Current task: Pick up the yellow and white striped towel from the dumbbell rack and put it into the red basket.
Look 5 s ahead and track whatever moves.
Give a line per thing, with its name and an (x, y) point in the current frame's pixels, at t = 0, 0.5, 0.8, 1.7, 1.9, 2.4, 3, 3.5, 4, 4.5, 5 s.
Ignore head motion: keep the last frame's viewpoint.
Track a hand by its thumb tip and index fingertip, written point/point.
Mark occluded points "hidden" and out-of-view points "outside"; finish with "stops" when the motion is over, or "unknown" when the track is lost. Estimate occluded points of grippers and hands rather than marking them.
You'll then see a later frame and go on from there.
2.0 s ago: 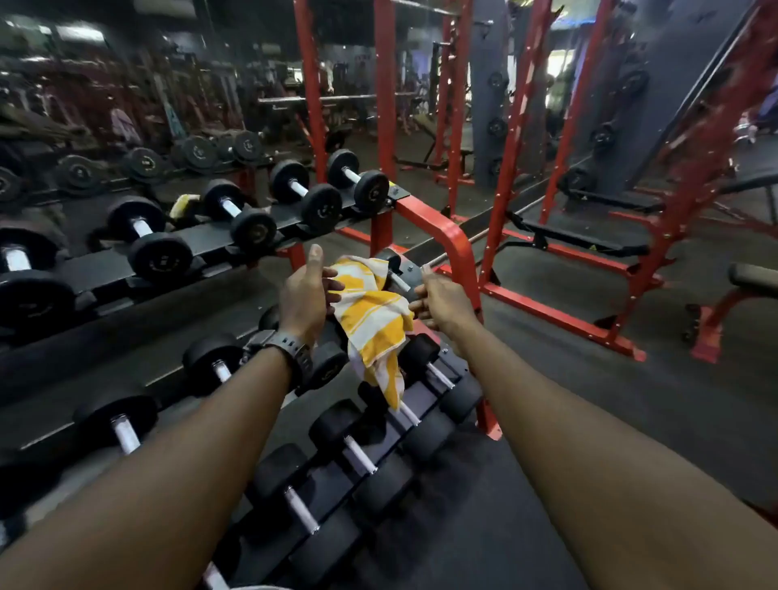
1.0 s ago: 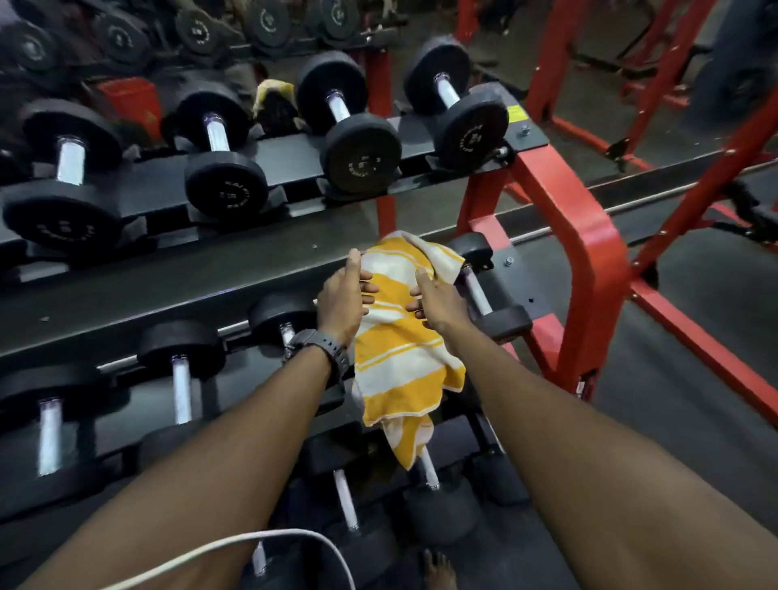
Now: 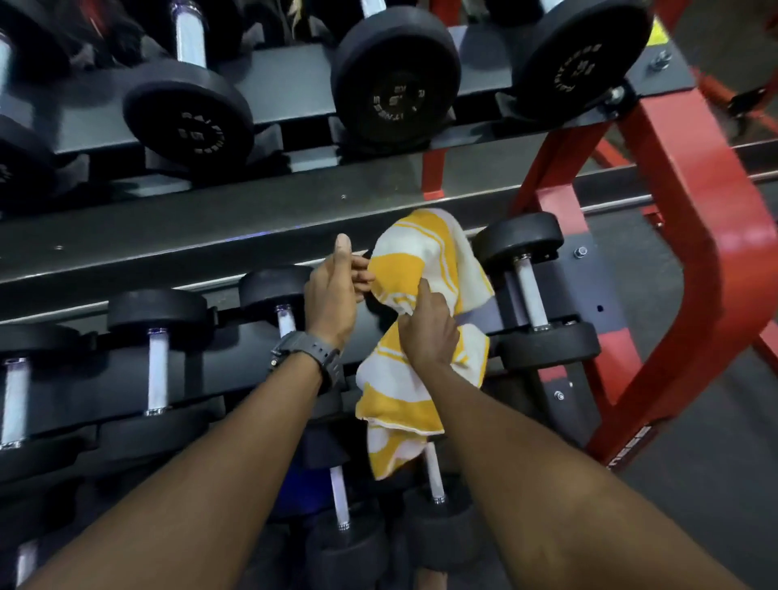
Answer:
yellow and white striped towel: (416, 335) (352, 205) outside hidden hidden hidden hidden hidden hidden hidden hidden
left hand: (340, 238)/(368, 270) outside unknown
right hand: (413, 314)/(426, 276) outside unknown

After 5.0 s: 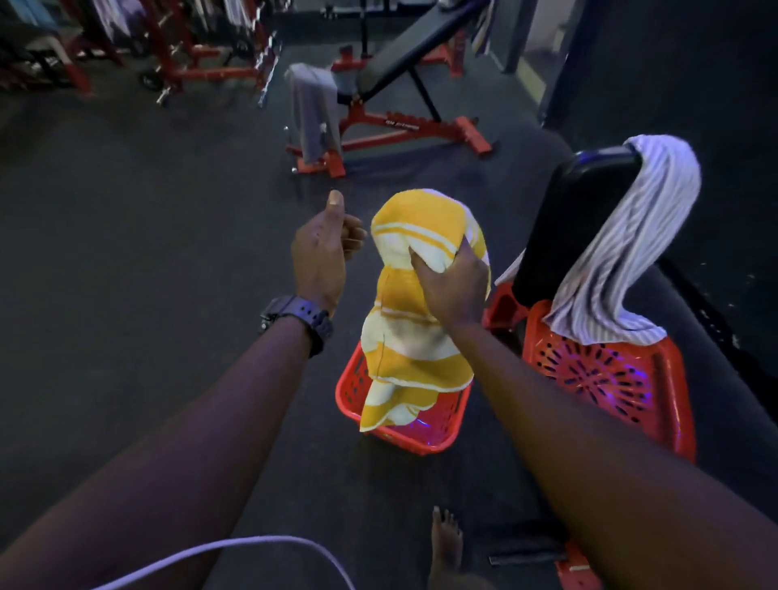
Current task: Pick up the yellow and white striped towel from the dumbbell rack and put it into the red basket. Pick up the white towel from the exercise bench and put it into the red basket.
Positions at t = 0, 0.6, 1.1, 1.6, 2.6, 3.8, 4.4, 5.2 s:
yellow and white striped towel: (416, 310) (415, 347) (421, 381) stops
white thin-striped towel: (630, 243) (630, 243) (630, 243) (630, 243) (677, 189) outside (387, 178) (405, 355)
left hand: (332, 194)/(361, 232) (383, 286)/(394, 305) (440, 164)/(451, 191) (611, 50)/(610, 91) (684, 57)/(675, 89) outside outside/(375, 15) (377, 281)/(388, 297)
right hand: (412, 245)/(438, 244) (408, 349)/(422, 353) (514, 222)/(507, 250) (773, 113)/(720, 155) (644, 130)/(670, 133) outside (422, 37)/(446, 38) (389, 347)/(398, 334)

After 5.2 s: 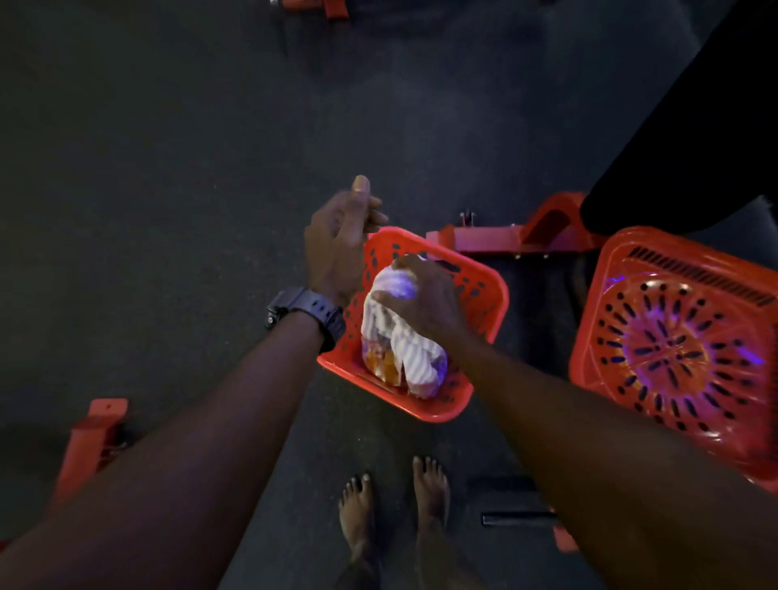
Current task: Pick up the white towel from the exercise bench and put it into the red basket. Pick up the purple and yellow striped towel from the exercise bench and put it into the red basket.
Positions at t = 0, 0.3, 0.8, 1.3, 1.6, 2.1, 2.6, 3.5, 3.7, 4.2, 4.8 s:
left hand: (356, 183)/(380, 214) (342, 104)/(370, 150) unknown
right hand: (379, 295)/(396, 274) (429, 205)/(436, 230) unknown

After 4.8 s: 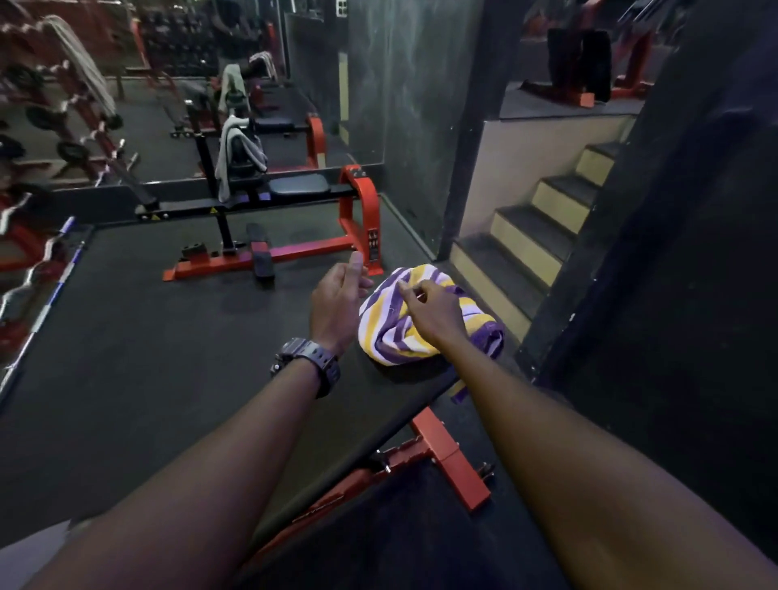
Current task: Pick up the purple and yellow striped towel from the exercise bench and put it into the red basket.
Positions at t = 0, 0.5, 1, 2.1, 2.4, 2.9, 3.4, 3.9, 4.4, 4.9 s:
purple and yellow striped towel: (413, 319) (413, 319) (386, 259) (13, 499) outside (21, 555) outside hidden hidden hidden
light gray towel: (30, 557) (30, 557) (30, 557) (30, 557) (30, 557) outside outside hidden hidden hidden
left hand: (357, 252)/(371, 281) (359, 254)/(372, 275) (314, 211)/(331, 234) outside outside outside outside unknown
right hand: (401, 280)/(408, 307) (377, 348)/(374, 306) (357, 225)/(367, 223) outside outside outside outside unknown

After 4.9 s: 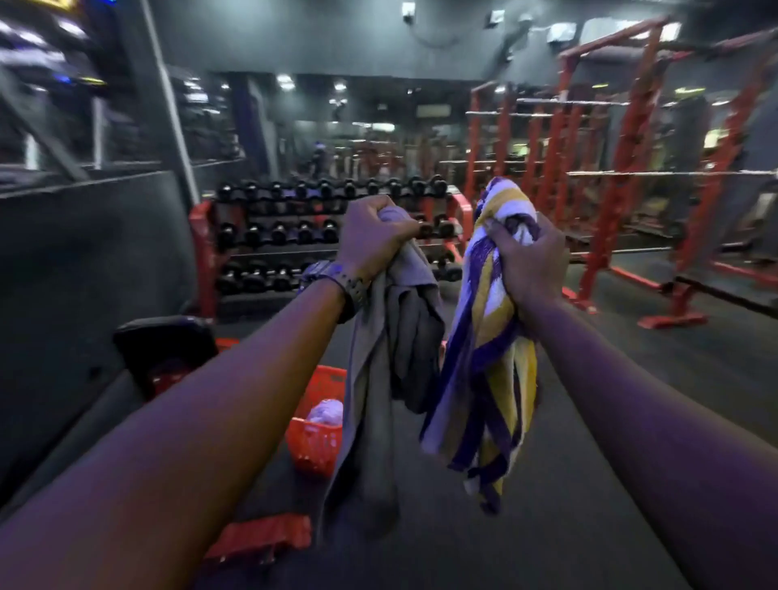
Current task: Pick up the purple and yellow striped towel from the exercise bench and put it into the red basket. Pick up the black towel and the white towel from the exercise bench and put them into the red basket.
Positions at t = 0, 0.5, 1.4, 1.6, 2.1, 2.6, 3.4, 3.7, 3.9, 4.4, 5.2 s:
purple and yellow striped towel: (489, 347) (399, 299) (355, 236) (342, 242) (319, 281) (323, 366) (331, 327) hidden hidden hidden hidden
light gray towel: (383, 359) (333, 332) (331, 261) (323, 267) (309, 303) (313, 381) (317, 327) hidden hidden hidden hidden
left hand: (409, 226)/(398, 234) (324, 241)/(313, 246) (315, 230)/(311, 234) (309, 243)/(307, 248) (305, 296)/(304, 300) (315, 377)/(311, 381) (281, 281)/(283, 282) (263, 204)/(265, 209) (274, 181)/(275, 189) (382, 167)/(385, 174) (506, 178)/(511, 189)
right hand: (483, 219)/(498, 232) (379, 230)/(393, 241) (326, 228)/(338, 235) (319, 242)/(329, 249) (314, 291)/(319, 298) (318, 374)/(325, 377) (299, 278)/(298, 287) (287, 202)/(286, 215) (301, 181)/(300, 196) (418, 172)/(412, 186) (581, 209)/(561, 227)

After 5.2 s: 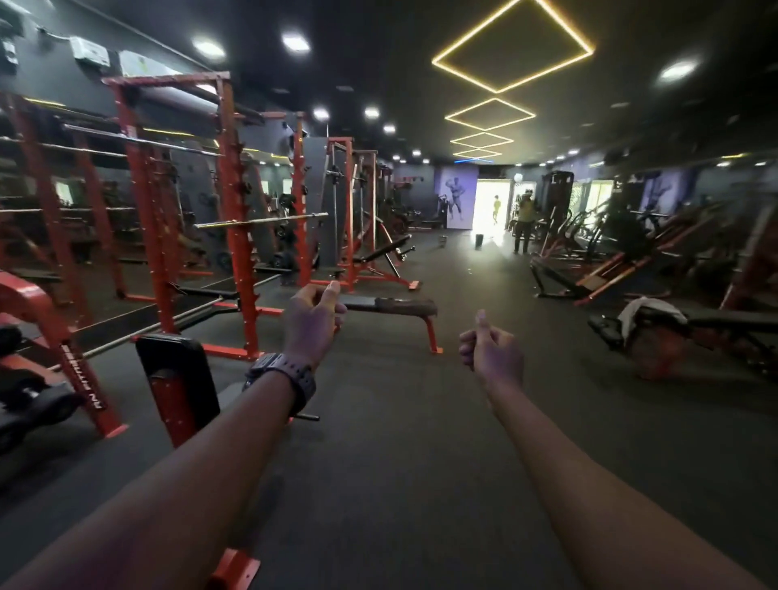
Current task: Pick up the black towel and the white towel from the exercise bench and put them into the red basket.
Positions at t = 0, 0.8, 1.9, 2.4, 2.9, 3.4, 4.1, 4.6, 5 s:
black towel: (405, 305) (405, 305) (405, 305) (405, 305) (405, 305) (405, 305) (405, 305) (409, 302) (430, 267)
left hand: (335, 280)/(346, 298) (443, 257)/(450, 272) (438, 242)/(442, 250) (430, 241)/(433, 248) (426, 246)/(428, 251) (420, 250)/(422, 255) (417, 284)/(415, 287) (415, 304)/(412, 303) (430, 263)/(429, 261)
right hand: (484, 312)/(465, 343) (518, 275)/(505, 298) (478, 254)/(472, 266) (459, 250)/(454, 259) (449, 252)/(445, 259) (438, 255)/(436, 261) (426, 285)/(424, 289) (424, 293)/(422, 296) (446, 259)/(442, 263)

